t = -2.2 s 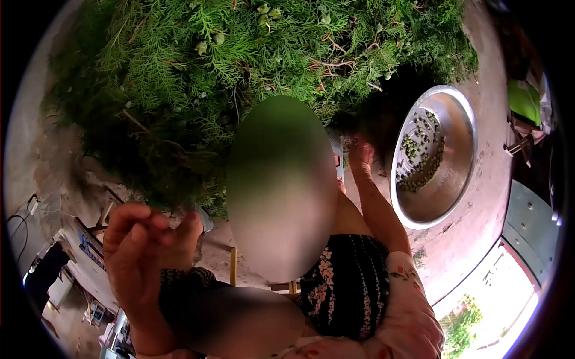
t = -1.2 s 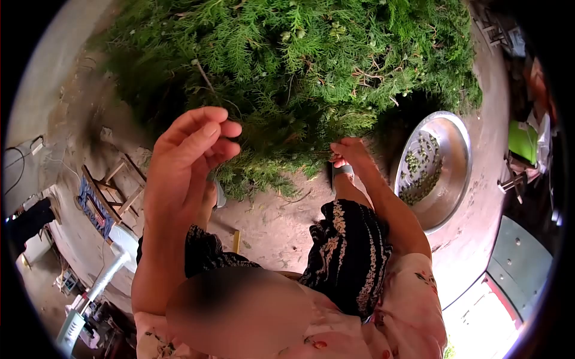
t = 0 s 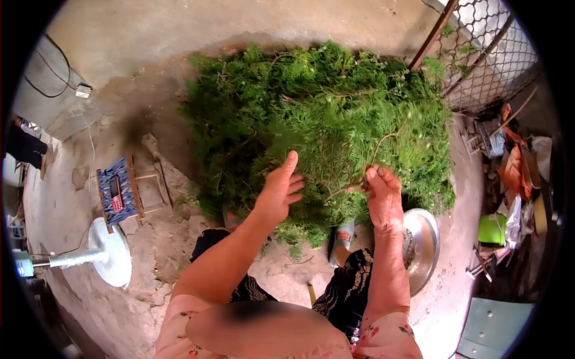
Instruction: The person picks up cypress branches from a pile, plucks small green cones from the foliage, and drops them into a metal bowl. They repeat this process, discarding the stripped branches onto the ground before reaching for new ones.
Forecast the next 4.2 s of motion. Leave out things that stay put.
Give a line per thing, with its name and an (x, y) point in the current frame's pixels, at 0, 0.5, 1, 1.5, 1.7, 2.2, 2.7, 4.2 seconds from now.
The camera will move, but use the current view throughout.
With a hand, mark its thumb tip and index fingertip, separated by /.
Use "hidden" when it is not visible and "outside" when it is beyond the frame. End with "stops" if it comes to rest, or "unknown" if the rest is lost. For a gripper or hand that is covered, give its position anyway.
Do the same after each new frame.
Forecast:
leafy cypress branch with curved stem: (332, 166) (329, 161) (328, 157) (344, 156) (344, 160) (354, 169) (359, 171) (373, 177)
left hand: (296, 163)/(292, 169) (294, 156)/(301, 151) (294, 182)/(306, 166) (312, 160)/(320, 161) (309, 159)/(315, 161) (325, 171)/(323, 166) (329, 171)/(325, 180) (325, 178)/(322, 183)
right hand: (370, 170)/(367, 174) (345, 191)/(348, 197) (346, 178)/(343, 168) (327, 188)/(321, 172) (317, 200)/(309, 187) (333, 181)/(340, 169) (346, 171)/(342, 167) (342, 180)/(343, 168)

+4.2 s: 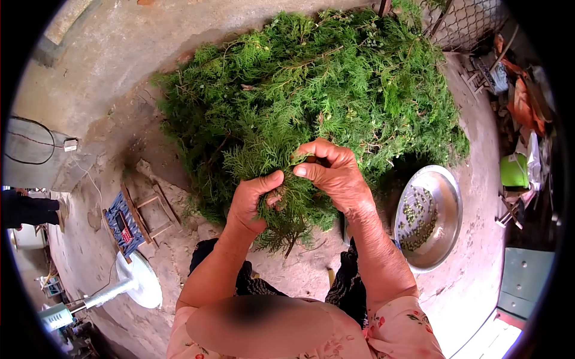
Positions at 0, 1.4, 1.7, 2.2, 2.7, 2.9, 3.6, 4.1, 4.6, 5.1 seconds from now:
leafy cypress branch with curved stem: (277, 184) (286, 187) (285, 188) (280, 186) (288, 195) (285, 200) (275, 185) (257, 175) (269, 185) (294, 173)
handful of small green cones: hidden hidden hidden hidden (336, 168) (356, 154) (378, 155) hidden hidden hidden
left hand: (280, 172)/(280, 178) (275, 174)/(282, 180) (274, 177)/(282, 182) (261, 169)/(276, 175) (281, 198)/(288, 184) (272, 201)/(282, 184) (294, 200)/(292, 188) (238, 151)/(248, 180) (213, 152)/(232, 189) (244, 155)/(248, 153)
right hand: (296, 170)/(296, 156) (303, 165)/(299, 154) (320, 144)/(318, 149) (306, 168)/(305, 144) (328, 155)/(320, 150) (353, 145)/(348, 133) (388, 134)/(375, 139) (429, 204)/(440, 208) (366, 181)/(349, 193) (323, 187)/(317, 180)

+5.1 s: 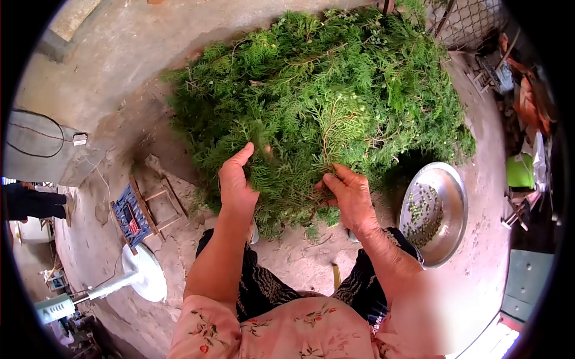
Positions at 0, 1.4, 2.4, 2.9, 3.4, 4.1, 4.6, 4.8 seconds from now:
leafy cypress branch with curved stem: (298, 162) (297, 180) (302, 187) (303, 187) (299, 184) (299, 187) (297, 187) (301, 183)
left hand: (251, 144)/(255, 142) (306, 168)/(302, 164) (302, 175)/(304, 172) (308, 177)/(306, 170) (301, 167)/(301, 164) (292, 157)/(301, 162) (291, 165)/(295, 167) (304, 178)/(301, 171)
right hand: (327, 175)/(321, 168) (316, 155)/(315, 151) (327, 157)/(312, 158) (325, 153)/(313, 164) (324, 161)/(315, 160) (306, 173)/(301, 166) (326, 160)/(315, 161) (337, 152)/(326, 147)

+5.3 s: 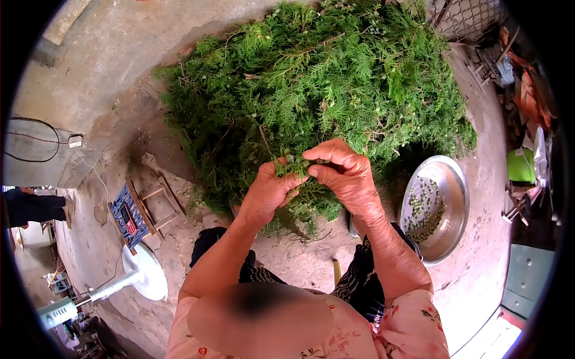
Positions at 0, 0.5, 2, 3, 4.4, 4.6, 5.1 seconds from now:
leafy cypress branch with curved stem: (301, 187) (300, 187) (300, 190) (302, 190) (296, 195) (292, 202) (259, 285)
handful of small green cones: hidden hidden hidden hidden (322, 176) (319, 191) hidden
left hand: (305, 171)/(300, 167) (310, 174)/(304, 170) (302, 179)/(300, 173) (304, 180)/(307, 178) (296, 188)/(299, 181) (294, 199)/(300, 192) (268, 273)/(266, 257)
right hand: (312, 171)/(308, 155) (311, 169)/(309, 160) (306, 172)/(302, 165) (325, 151)/(315, 149) (318, 154)/(308, 154) (306, 169)/(303, 168) (253, 272)/(248, 269)

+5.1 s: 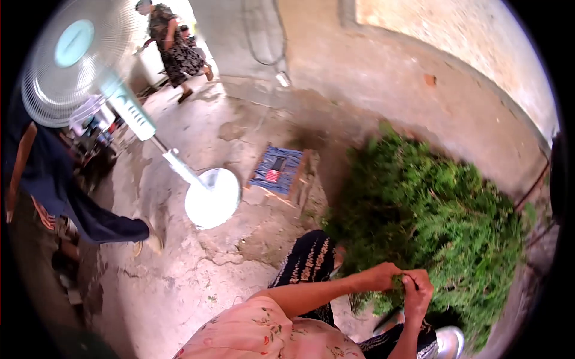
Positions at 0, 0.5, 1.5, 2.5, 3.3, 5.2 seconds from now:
leafy cypress branch with curved stem: (388, 292) (377, 294) (367, 295) (381, 288) (384, 286) (378, 325)
large metal bowl: (447, 344) (447, 344) (447, 344) (447, 344) outside outside
left hand: (403, 288)/(400, 282) (375, 293)/(376, 286) (383, 305)/(384, 299) (431, 275)/(437, 278) (437, 280)/(444, 287) (389, 295)/(386, 296)
right hand: (406, 279)/(406, 276) (387, 288)/(385, 286) (394, 325)/(398, 319) outside outside (406, 348)/(404, 333)

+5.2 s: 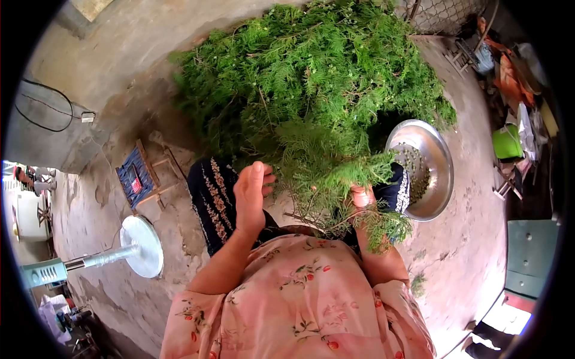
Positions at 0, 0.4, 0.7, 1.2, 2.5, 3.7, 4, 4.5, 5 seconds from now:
leafy cypress branch with curved stem: (332, 184) (319, 186) (332, 194) (310, 186) (386, 316) hidden hidden hidden hidden
cypress branch with straight woody stem: (269, 115) (269, 115) (269, 115) (269, 115) (269, 115) (269, 115) (269, 115) (268, 102) (275, 81)
left hand: (257, 166)/(266, 167) (282, 160)/(279, 141) (318, 205)/(297, 145) (281, 162)/(278, 153) (245, 113)/(245, 108) (197, 93)/(199, 92) (202, 94)/(204, 92) (200, 94)/(203, 92) (228, 114)/(232, 112)
right hand: (365, 181)/(344, 173) (332, 197)/(308, 192) (330, 183)/(320, 173) (317, 179)/(310, 184) (437, 288)/(435, 285) (274, 127)/(276, 124) (266, 105)/(271, 99) (279, 68)/(281, 69) (331, 42)/(330, 46)

